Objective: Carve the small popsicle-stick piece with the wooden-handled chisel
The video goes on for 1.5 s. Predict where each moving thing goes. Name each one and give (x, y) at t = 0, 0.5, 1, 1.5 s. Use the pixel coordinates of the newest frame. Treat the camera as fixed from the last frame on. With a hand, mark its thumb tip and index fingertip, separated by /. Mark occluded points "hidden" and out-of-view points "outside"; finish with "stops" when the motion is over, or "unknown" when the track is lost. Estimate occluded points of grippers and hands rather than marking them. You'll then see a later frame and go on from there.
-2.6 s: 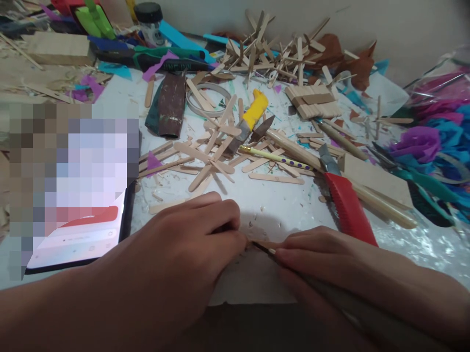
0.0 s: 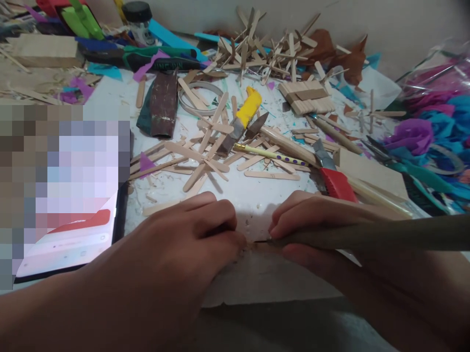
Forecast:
wooden-handled chisel: (360, 238) (354, 246) (289, 183) (382, 220)
left hand: (219, 241)/(229, 271) (224, 238)/(233, 268) (214, 234)/(239, 263) (221, 241)/(243, 261)
right hand: (278, 252)/(274, 245) (266, 248)/(263, 239) (234, 207)/(253, 227) (283, 227)/(283, 237)

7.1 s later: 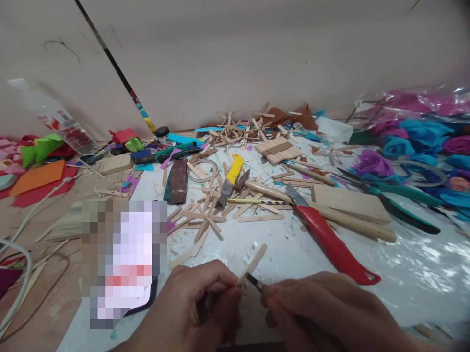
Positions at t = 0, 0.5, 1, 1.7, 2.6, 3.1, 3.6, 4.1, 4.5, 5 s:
wooden-handled chisel: hidden hidden (336, 289) (313, 251) (301, 247) (390, 259) (412, 334) outside outside (334, 336)
small popsicle-stick piece: (252, 265) (255, 266) (258, 268) (262, 295) (263, 291) outside outside outside outside outside
left hand: (254, 285)/(241, 317) (262, 303)/(245, 317) (250, 286)/(244, 321) (245, 297)/(255, 323) (249, 301)/(253, 320) outside outside outside outside outside

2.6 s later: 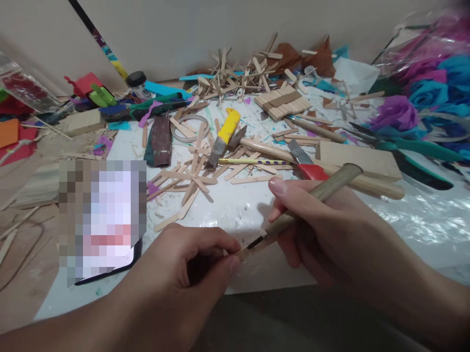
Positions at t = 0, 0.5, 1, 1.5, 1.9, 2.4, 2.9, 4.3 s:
wooden-handled chisel: (305, 203) (436, 210) (433, 291) outside (354, 304) (325, 286) (307, 276) (317, 269)
small popsicle-stick piece: (255, 249) (281, 332) (289, 325) (290, 329) (275, 321) (270, 305) stops
left hand: (240, 259)/(243, 274) (228, 303)/(252, 330) (265, 347)/(273, 326) outside/(269, 339) outside/(271, 335) outside/(265, 334) outside/(265, 323) outside/(264, 326)
right hand: (258, 177)/(281, 234) (334, 181)/(345, 219) unknown

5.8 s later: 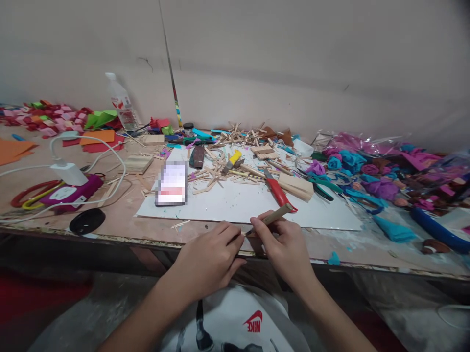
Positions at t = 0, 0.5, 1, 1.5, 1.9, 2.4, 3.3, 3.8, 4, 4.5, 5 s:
wooden-handled chisel: (269, 220) (264, 224) (274, 228) (271, 211) (268, 213) (267, 213) (264, 217) (261, 216) (261, 218) (291, 213) (271, 215)
right hand: (245, 221)/(248, 215) (242, 224)/(245, 217) (247, 212)/(246, 207) (278, 183)/(270, 206) (275, 189)/(267, 205) (273, 189)/(263, 203) (260, 192)/(249, 192) (252, 194)/(247, 185) (253, 196)/(248, 188) (299, 180)/(296, 220) (278, 183)/(278, 219)

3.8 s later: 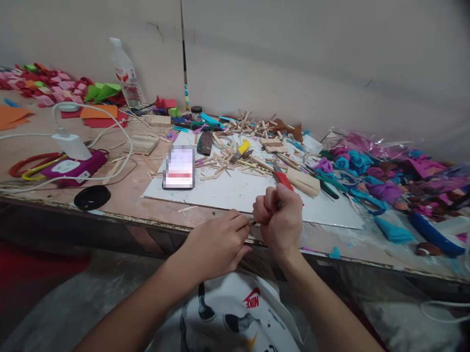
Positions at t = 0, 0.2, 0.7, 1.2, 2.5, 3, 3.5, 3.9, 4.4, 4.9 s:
wooden-handled chisel: (272, 208) (271, 210) (312, 207) (287, 207) (294, 207) (315, 208) (323, 218) (295, 190) (282, 180) (284, 184)
left hand: (248, 251)/(246, 238) (248, 251)/(246, 238) (247, 249)/(245, 239) (248, 248)/(248, 235) (249, 250)/(246, 240) (239, 226)/(241, 233) (235, 222)/(246, 229) (233, 232)/(243, 232) (250, 223)/(250, 232) (251, 235)/(250, 233)
right hand: (265, 185)/(259, 176) (266, 188)/(260, 179) (327, 173)/(315, 214) (300, 176)/(292, 212) (305, 181)/(293, 205) (310, 185)/(313, 216) (309, 198)/(304, 225) (298, 186)/(289, 196) (290, 158)/(285, 187) (298, 164)/(288, 198)

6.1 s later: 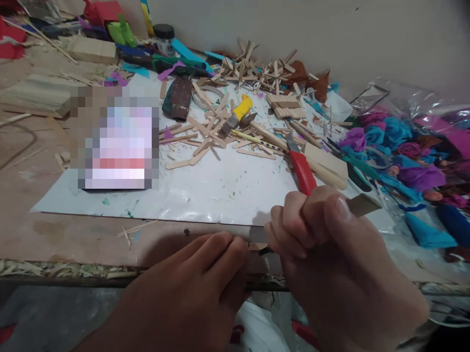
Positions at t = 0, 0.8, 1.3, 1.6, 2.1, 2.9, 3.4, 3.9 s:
wooden-handled chisel: (322, 223) (284, 210) (271, 217) (273, 211) (285, 208) stops
left hand: (257, 281)/(265, 261) (233, 266)/(246, 262) (232, 277)/(245, 279) (236, 278)/(244, 272) (236, 284)/(245, 265) (245, 279)/(253, 264) (235, 268)/(242, 261) (239, 275)/(246, 266)
right hand: (322, 191)/(328, 252) (265, 173)/(309, 226) (248, 159)/(284, 208) (247, 157)/(281, 200) (275, 155)/(302, 208) (266, 164)/(300, 212) (264, 161)/(296, 209) (265, 160)/(298, 212)

